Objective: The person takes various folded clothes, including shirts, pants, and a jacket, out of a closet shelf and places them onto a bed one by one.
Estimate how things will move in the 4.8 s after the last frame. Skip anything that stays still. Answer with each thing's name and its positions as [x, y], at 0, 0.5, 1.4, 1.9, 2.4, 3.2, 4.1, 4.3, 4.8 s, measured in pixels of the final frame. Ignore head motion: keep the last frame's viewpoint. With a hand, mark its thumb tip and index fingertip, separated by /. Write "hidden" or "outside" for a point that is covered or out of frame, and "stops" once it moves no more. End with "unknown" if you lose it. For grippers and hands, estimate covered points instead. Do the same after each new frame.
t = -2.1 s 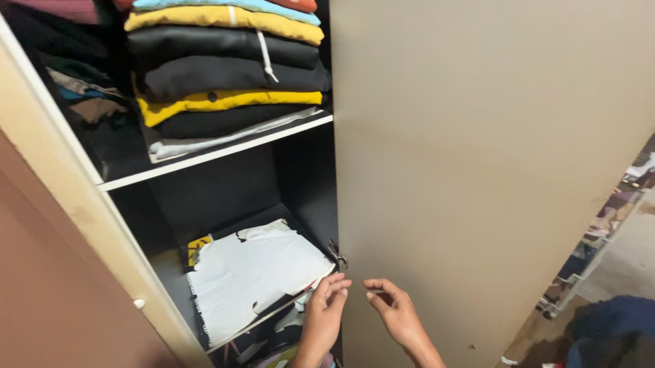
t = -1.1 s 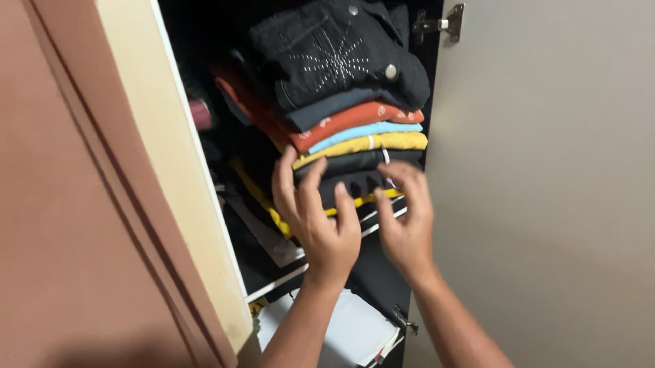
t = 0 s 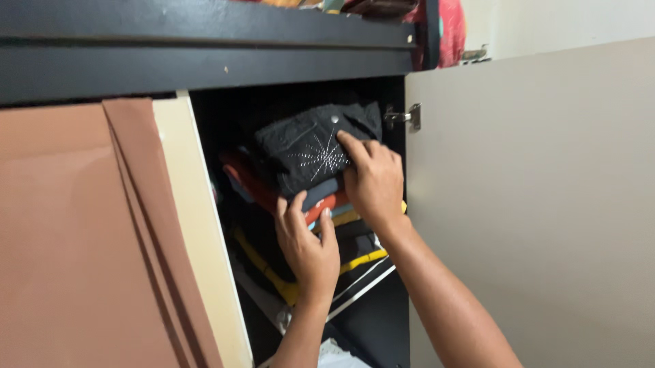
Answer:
black denim jacket with studded pattern: [315, 146] [331, 147] [446, 310] outside outside outside outside outside outside
left hand: [327, 211]/[304, 193] [333, 206]/[311, 192] [437, 295]/[437, 285] outside outside/[483, 352] outside outside outside outside
right hand: [354, 168]/[341, 133] [395, 161]/[381, 128] outside/[437, 364] outside outside outside outside outside outside

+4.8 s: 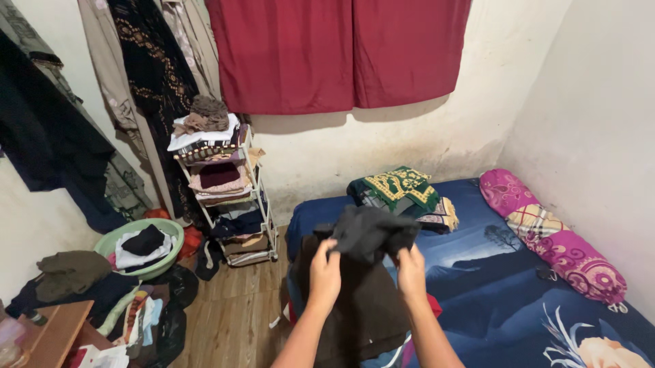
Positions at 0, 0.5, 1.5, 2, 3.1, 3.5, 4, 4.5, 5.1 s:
black denim jacket with studded pattern: [368, 256] [338, 308] stops
left hand: [336, 251]/[336, 242] [327, 314]/[318, 301] unknown
right hand: [395, 248]/[391, 240] [365, 316]/[364, 306] unknown

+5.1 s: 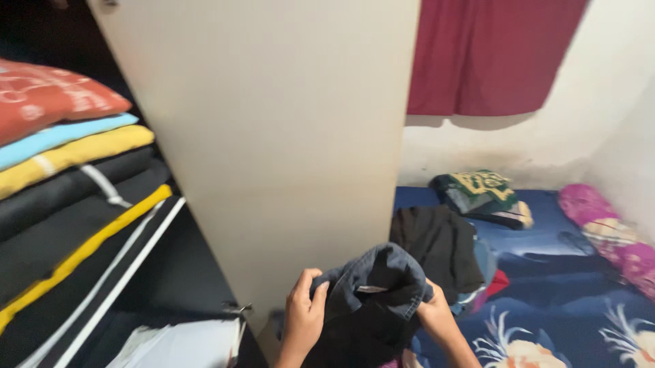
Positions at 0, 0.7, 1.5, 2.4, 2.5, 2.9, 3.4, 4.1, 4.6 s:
blue-gray collared shirt: [366, 307] [461, 335] [456, 201] [446, 234] stops
orange printed sweatshirt: [46, 97] [46, 97] [46, 97] [46, 97] [46, 97] [46, 97] [46, 97] [46, 97] outside
left hand: [324, 281]/[319, 276] [428, 320]/[423, 313] [435, 166]/[435, 165] [441, 217]/[438, 208] [451, 209]/[448, 199] [450, 216]/[452, 197] [246, 229]/[238, 210] [40, 231]/outside [27, 245]/outside
right hand: [404, 295]/[400, 282] [502, 336]/[506, 337] [496, 180]/[492, 173] [455, 223]/[452, 214] [461, 207]/[458, 198] [468, 190]/[469, 179] [296, 221]/[289, 208] [43, 151]/[1, 96] [51, 130]/[27, 88]

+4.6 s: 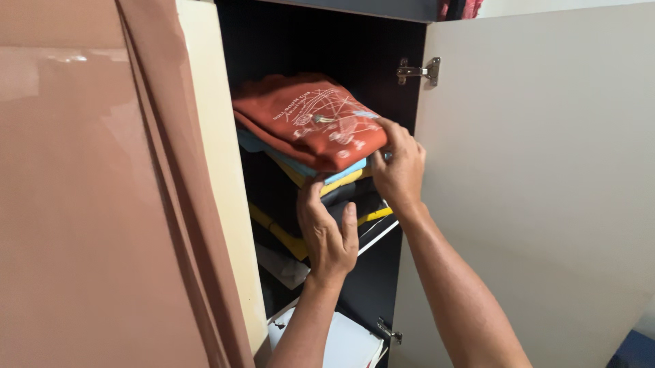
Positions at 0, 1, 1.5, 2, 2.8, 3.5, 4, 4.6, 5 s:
orange printed sweatshirt: [312, 121] [381, 235] [430, 351] outside outside outside outside outside outside
left hand: [352, 205]/[321, 177] [367, 210]/[362, 194] [426, 290]/[433, 270] [468, 354]/[471, 335] outside outside outside outside outside
right hand: [373, 147]/[377, 121] [414, 318]/[401, 293] [470, 333]/[464, 300] outside outside outside outside outside outside

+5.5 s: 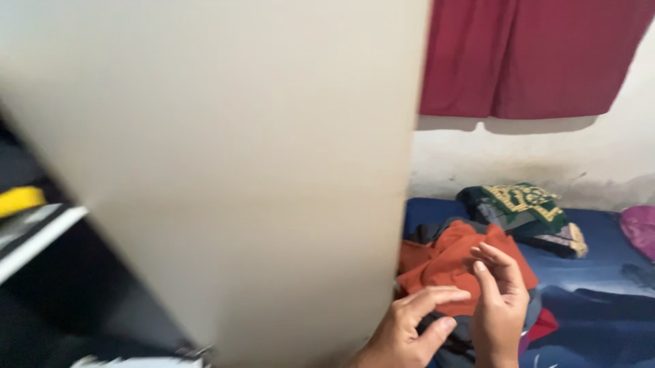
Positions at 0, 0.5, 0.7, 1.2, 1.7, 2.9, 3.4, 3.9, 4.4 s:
left hand: [450, 326]/[462, 296] outside outside outside outside outside outside outside [310, 365]/[310, 341]
right hand: [479, 266]/[483, 249] [248, 295]/[247, 275] [85, 326]/[81, 304] outside outside [117, 310]/[134, 248] outside/[291, 344] outside/[411, 364] outside/[486, 355]

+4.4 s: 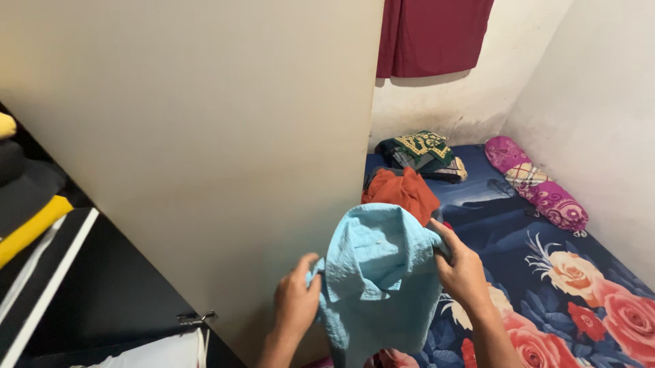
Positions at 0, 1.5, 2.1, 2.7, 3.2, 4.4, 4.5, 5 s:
light blue collared shirt: [379, 281] [411, 133] [379, 187] stops
yellow jacket with white zipper: [6, 125] [6, 125] [6, 125] [6, 125] [6, 125] [6, 125] outside outside
left hand: [317, 272]/[312, 257] [388, 128]/[387, 123] [380, 209]/[373, 201] [415, 173]/[409, 154] [307, 214]/[298, 187] outside outside unknown
right hand: [438, 252]/[433, 221] [449, 131]/[446, 122] [402, 222]/[400, 217] [402, 169]/[398, 159] [350, 177]/[349, 163] outside outside [102, 217]/[76, 191]

